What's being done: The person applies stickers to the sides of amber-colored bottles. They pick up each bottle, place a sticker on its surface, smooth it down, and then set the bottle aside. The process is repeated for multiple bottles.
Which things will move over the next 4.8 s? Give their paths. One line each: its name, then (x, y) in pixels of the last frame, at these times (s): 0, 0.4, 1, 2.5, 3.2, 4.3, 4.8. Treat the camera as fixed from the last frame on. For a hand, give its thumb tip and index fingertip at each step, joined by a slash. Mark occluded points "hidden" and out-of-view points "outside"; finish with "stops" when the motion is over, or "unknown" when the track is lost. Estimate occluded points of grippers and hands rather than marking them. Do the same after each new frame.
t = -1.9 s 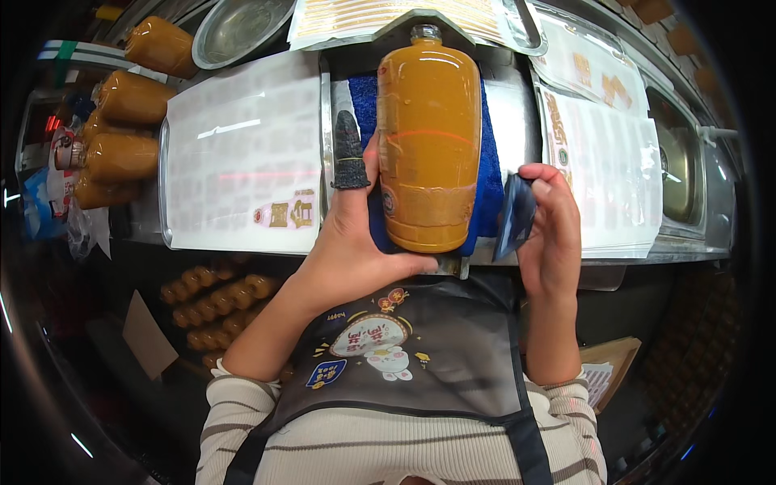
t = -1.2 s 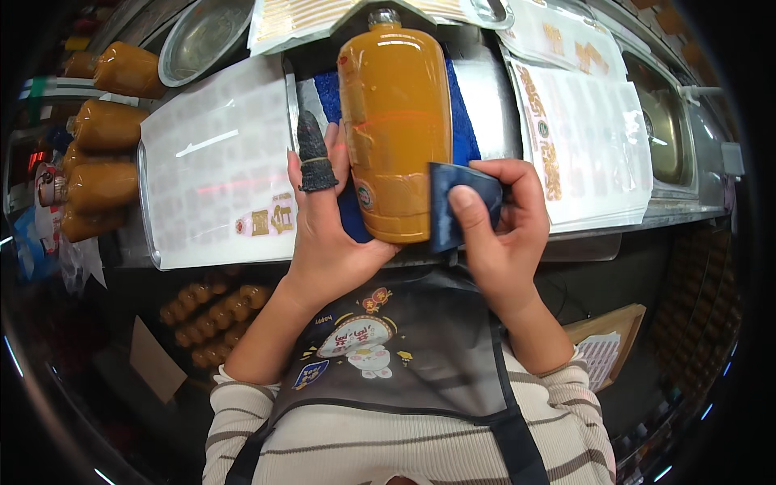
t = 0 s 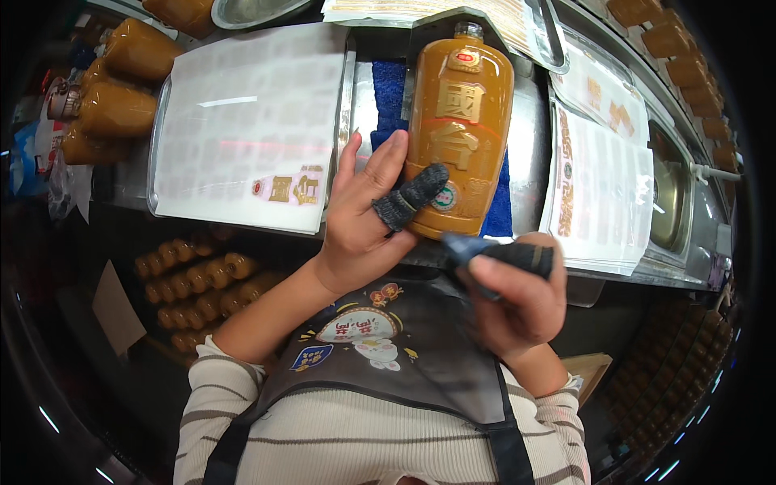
amber bottle with gold lettering: (458, 131) (467, 130) (447, 136) (443, 134) (449, 133) (466, 128) (450, 130)
dark blue squeegee: (475, 257) (453, 273) (509, 238) (502, 236) (516, 208) (483, 268) (543, 214)
left hand: (413, 217)/(433, 165) (459, 231)/(488, 183) (426, 233)/(402, 134) (465, 183)/(429, 125) (457, 194)/(416, 130) (438, 232)/(463, 159) (322, 17)/(300, 29)
right hand: (476, 265)/(482, 254) (453, 281)/(458, 272) (528, 208)/(521, 205) (508, 173)/(498, 175) (503, 210)/(540, 196) (463, 257)/(470, 245) (528, 210)/(553, 196)

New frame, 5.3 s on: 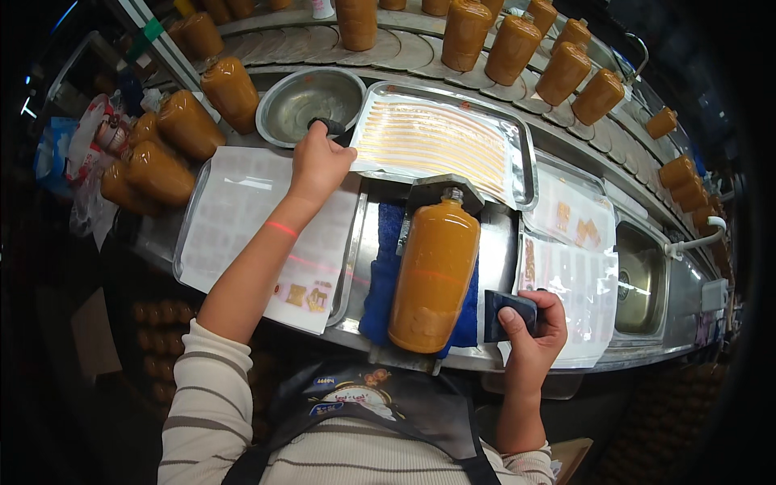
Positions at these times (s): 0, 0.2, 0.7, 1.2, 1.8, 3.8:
dark blue squeegee: (508, 316) (516, 299) (512, 270) (487, 336) (460, 389) (456, 392)
thin gold strip sticker: hidden hidden hidden (448, 362) (419, 337) (422, 332)
left hand: (352, 150)/(331, 144) (342, 145)/(325, 137) (462, 169)/(443, 148) (410, 352)/(404, 314) (383, 322)/(375, 296) (399, 368)/(378, 355)
right hand: (501, 311)/(521, 298) (511, 292)/(530, 278) (503, 195)/(500, 178) (473, 373)/(485, 369) (453, 342)/(460, 348) (450, 338)/(455, 342)

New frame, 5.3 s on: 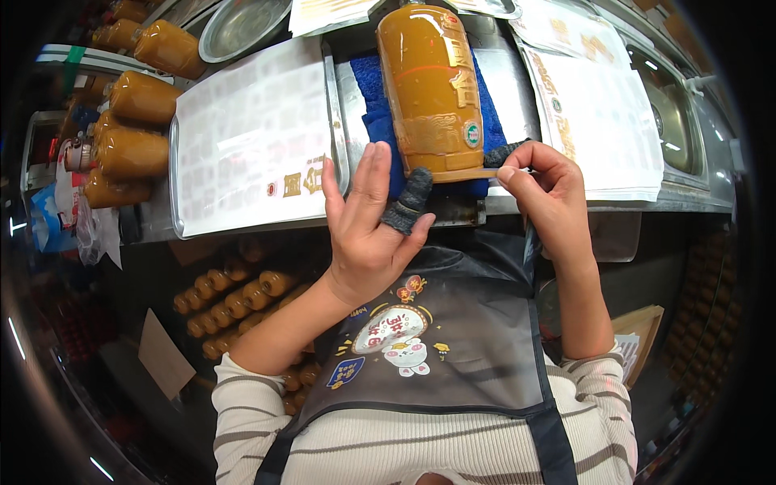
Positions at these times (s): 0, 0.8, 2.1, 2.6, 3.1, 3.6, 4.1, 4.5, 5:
thin gold strip sticker: (458, 175) (453, 173) (446, 182) (457, 177) (446, 181) (449, 177) (442, 182) (450, 180) (423, 183)
left hand: (419, 218)/(407, 194) (432, 179)/(427, 125) (415, 218)/(395, 181) (426, 209)/(431, 184) (420, 209)/(402, 166) (437, 207)/(440, 183) (415, 211)/(394, 165) (423, 216)/(416, 188) (412, 179)/(410, 133)
right hand: (500, 171)/(505, 175) (484, 172)/(491, 173) (486, 184)/(494, 186) (496, 177)/(499, 180) (488, 184)/(492, 183) (491, 173)/(495, 176) (485, 181)/(490, 182) (490, 175)/(494, 178) (454, 175)/(461, 178)

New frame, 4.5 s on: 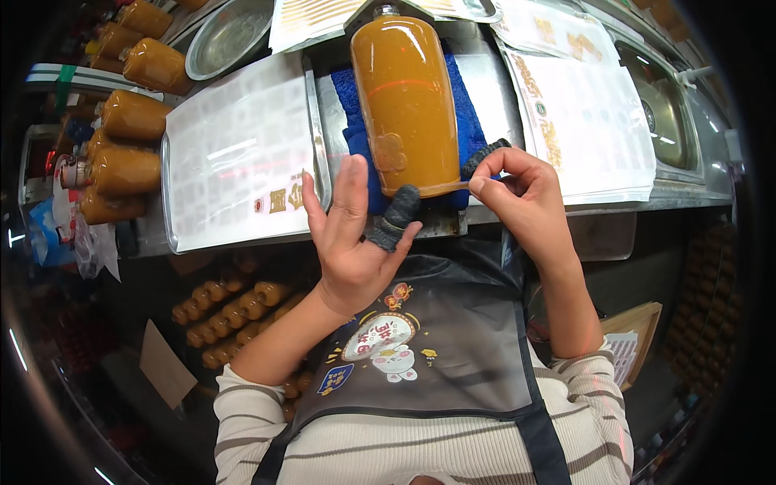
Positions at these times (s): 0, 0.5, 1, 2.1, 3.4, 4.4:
amber bottle with gold lettering: (405, 104) (394, 104) (376, 106) (389, 104) (386, 104) (389, 119)
dark blue squeegee: hidden hidden (457, 245) hidden (470, 271) (561, 68)
thin gold strip sticker: (432, 189) (404, 193) (393, 188) (417, 192) (416, 188) hidden
left hand: (407, 225)/(398, 198) (393, 189)/(388, 145) (364, 219)/(363, 197) (390, 226)/(380, 201) (399, 222)/(412, 207) (395, 200)/(384, 147)
right hand: (471, 183)/(475, 185) (434, 184)/(443, 186) (424, 181)/(435, 185) (402, 196)/(447, 160) (462, 215)/(458, 197) (547, 36)/(541, 20)

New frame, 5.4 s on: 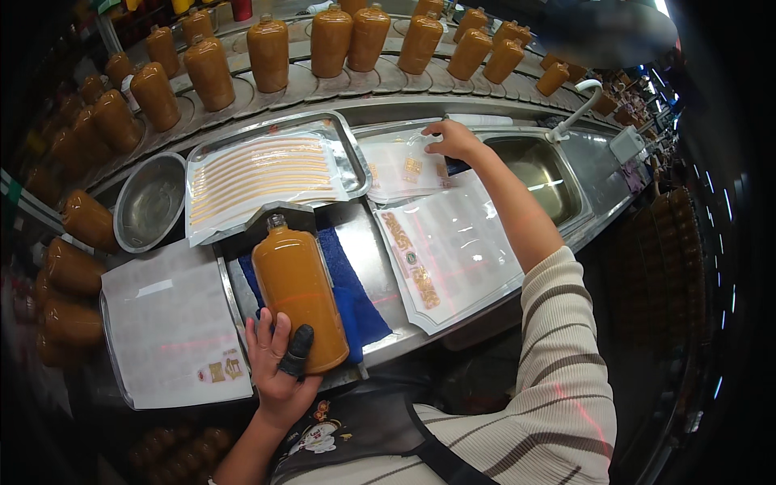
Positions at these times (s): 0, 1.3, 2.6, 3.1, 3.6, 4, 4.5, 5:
amber bottle with gold lettering: (298, 296) (294, 285) (282, 284) (279, 284) (276, 282) stops
dark blue squeegee: (456, 164) (398, 290) (351, 342) (351, 344) (345, 342) (360, 314) (299, 277) (288, 281)
square gold lettering sticker: hidden (310, 291) (285, 269) (282, 268) (279, 267) stops
left hand: (313, 362)/(310, 330) (326, 357)/(257, 294) (273, 295)/(259, 271) (267, 289)/(258, 273) (264, 289)/(256, 275) (271, 296)/(252, 269) (280, 302)/(254, 266) (245, 304)/(251, 270)
right hand: (427, 151)/(424, 136) (321, 268)/(305, 254) (296, 285)/(318, 245) (298, 285)/(316, 245) (291, 284)/(314, 243) (313, 252)/(321, 242) (297, 281)/(284, 243) (291, 278)/(280, 257)

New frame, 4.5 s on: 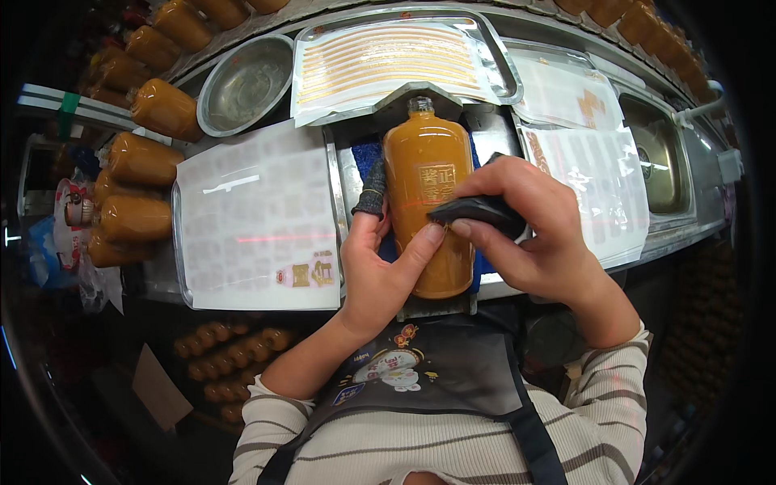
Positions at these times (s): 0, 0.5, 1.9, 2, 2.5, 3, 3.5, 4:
amber bottle with gold lettering: (429, 200) (427, 205) (429, 202) (425, 201) (429, 204) (413, 219) (428, 189) (227, 424)
dark blue squeegee: (475, 215) (459, 214) (454, 268) (439, 228) (478, 165) (495, 239) (490, 250) (375, 305)
square gold lettering sticker: (436, 189) (434, 190) (433, 185) (432, 175) (434, 181) (424, 195) (433, 160) hidden
left hand: (435, 226)/(406, 177) (397, 222)/(401, 180) (418, 246)/(419, 213) (409, 204)/(394, 193) (414, 211)/(390, 159) (358, 128)/(358, 146) (411, 78)/(393, 89) (194, 423)/(183, 414)
right hand: (468, 215)/(469, 176) (460, 209)/(459, 188) (441, 267)/(446, 246) (428, 221)/(437, 198) (474, 168)/(479, 158) (497, 229)/(497, 213) (441, 264)/(471, 185) (364, 284)/(280, 302)

